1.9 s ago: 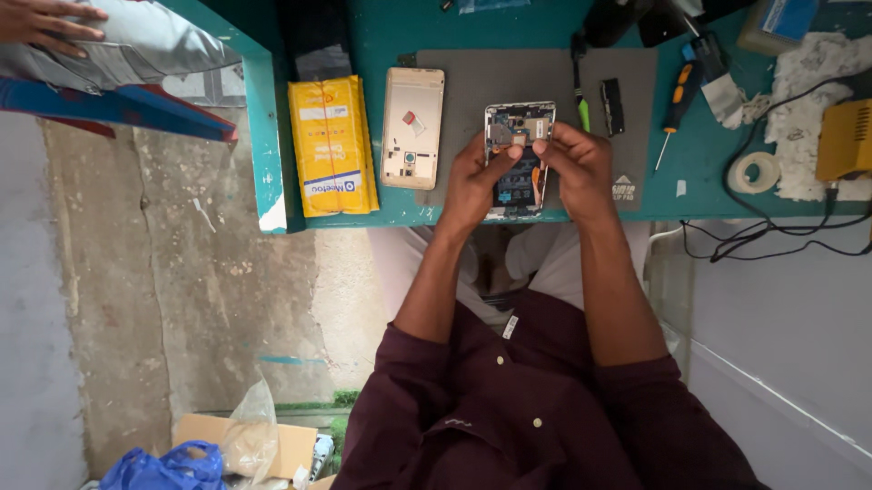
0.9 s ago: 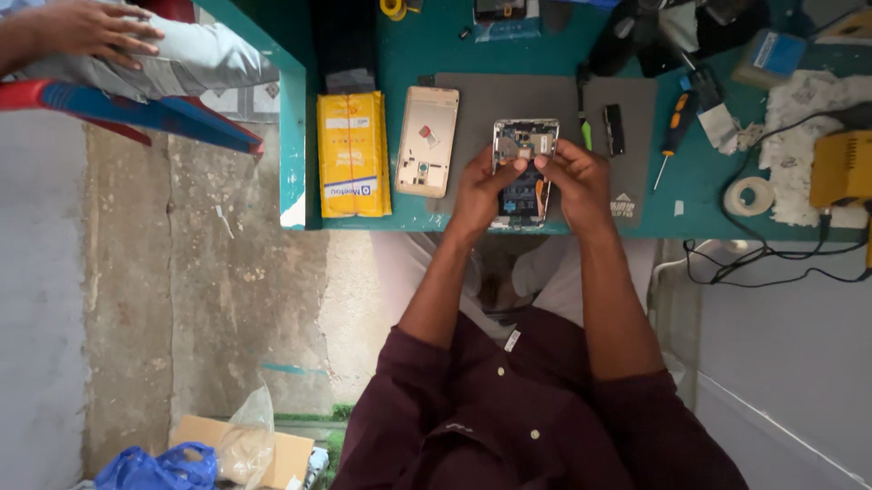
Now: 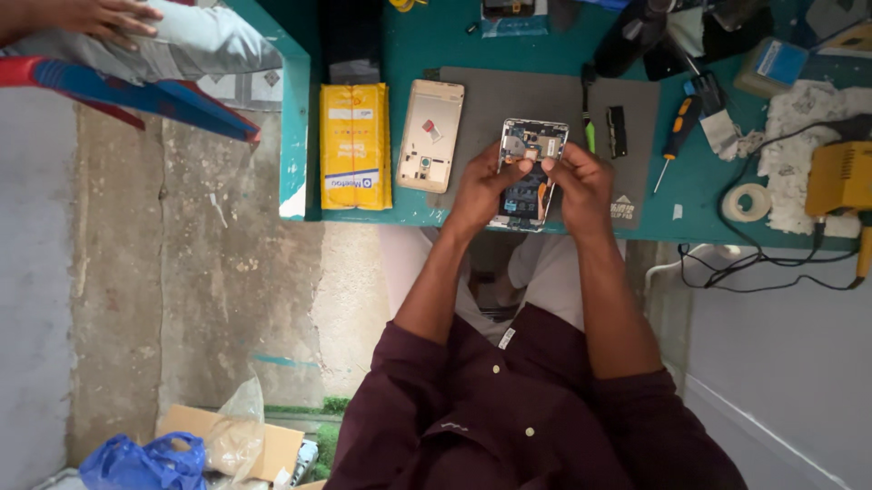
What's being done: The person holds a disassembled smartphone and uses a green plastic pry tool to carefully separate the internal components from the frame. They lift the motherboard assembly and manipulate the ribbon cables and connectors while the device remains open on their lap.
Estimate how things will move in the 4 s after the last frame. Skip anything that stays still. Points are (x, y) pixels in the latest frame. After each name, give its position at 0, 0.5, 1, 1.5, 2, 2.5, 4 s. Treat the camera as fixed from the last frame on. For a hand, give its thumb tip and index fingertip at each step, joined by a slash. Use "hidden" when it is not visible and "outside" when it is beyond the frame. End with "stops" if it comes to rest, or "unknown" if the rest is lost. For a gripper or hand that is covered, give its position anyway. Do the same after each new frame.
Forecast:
disassembled smartphone: (529, 173) (525, 184) (528, 187) (537, 186) (553, 210) (555, 217) (537, 200)
left hand: (528, 161)/(532, 144) (524, 172)/(527, 159) (527, 177)/(529, 164) (534, 202)/(532, 181) (530, 212)/(535, 193) (537, 216)/(538, 197) (530, 207)/(523, 190)
right hand: (546, 159)/(539, 142) (549, 174)/(543, 162) (550, 174)/(549, 170) (555, 193)/(554, 180) (553, 213)/(551, 181) (563, 219)/(548, 187) (572, 214)/(562, 191)

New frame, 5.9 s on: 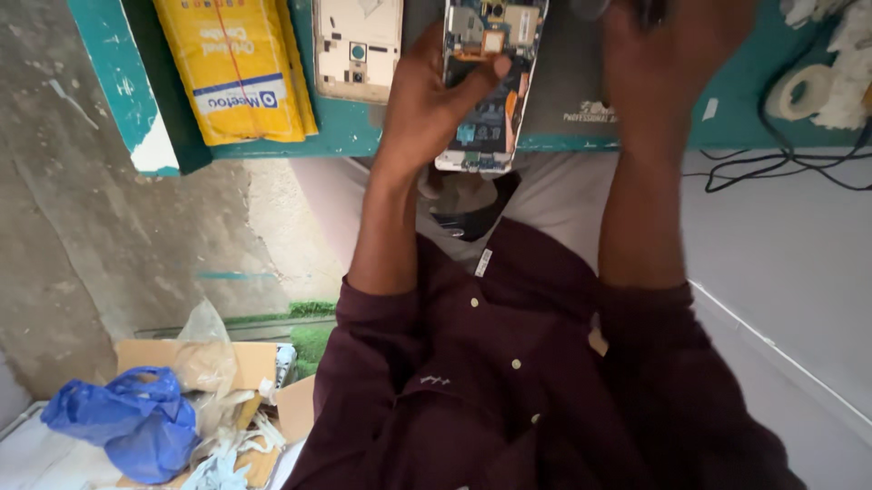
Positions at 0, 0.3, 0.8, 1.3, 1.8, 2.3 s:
disassembled smartphone: (488, 79) (483, 88) (478, 94) (479, 101) stops
glue tube with black nozzle: hidden (598, 31) (610, 38) (617, 43) hidden hidden
left hand: (503, 65)/(496, 38) (501, 70)/(491, 46) (495, 69)/(485, 50) (495, 68)/(482, 45) (491, 68)/(489, 61) (489, 68)/(486, 63)

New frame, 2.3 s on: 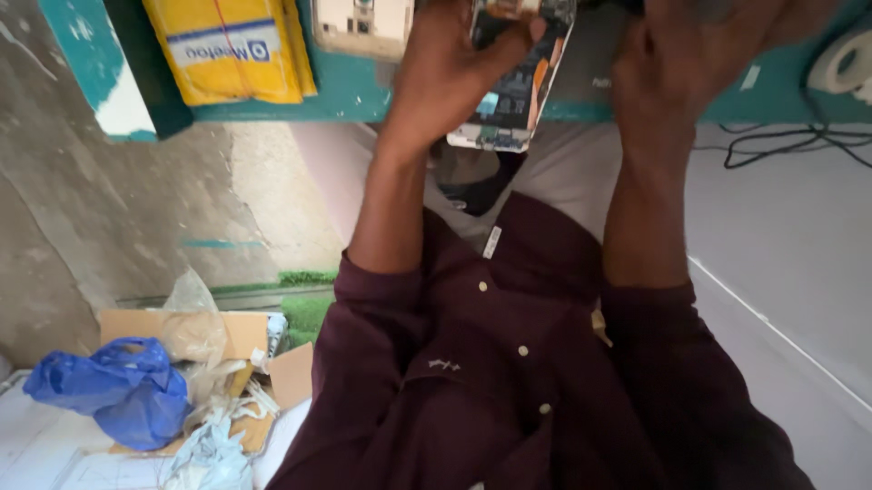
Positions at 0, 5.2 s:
disassembled smartphone: (515, 68) (526, 45)
left hand: (535, 21)/(531, 14) (549, 19)/outside

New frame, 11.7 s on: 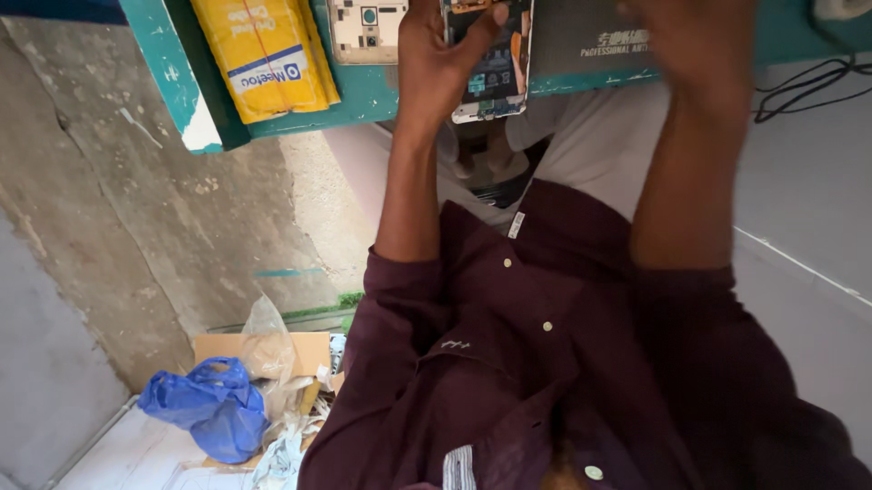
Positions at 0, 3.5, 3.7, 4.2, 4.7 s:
disassembled smartphone: (488, 52) (485, 31) (486, 20) (498, 22) (495, 17)
left hand: (496, 14)/(486, 5) (499, 14)/outside (504, 12)/outside (513, 14)/outside (509, 4)/outside
right hand: outside/(621, 3) outside outside outside outside

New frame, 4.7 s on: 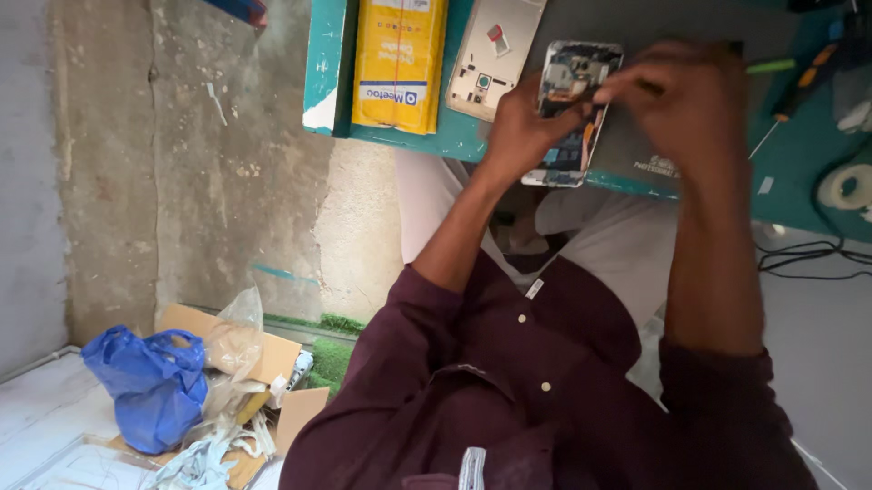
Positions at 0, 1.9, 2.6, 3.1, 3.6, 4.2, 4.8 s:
green and black pry tool: (752, 69) hidden hidden (676, 116) stops
left hand: (585, 108)/(582, 81) (577, 102)/(572, 85) (582, 104)/(576, 94) (578, 105)/(575, 93) (574, 115)/(571, 98) stops

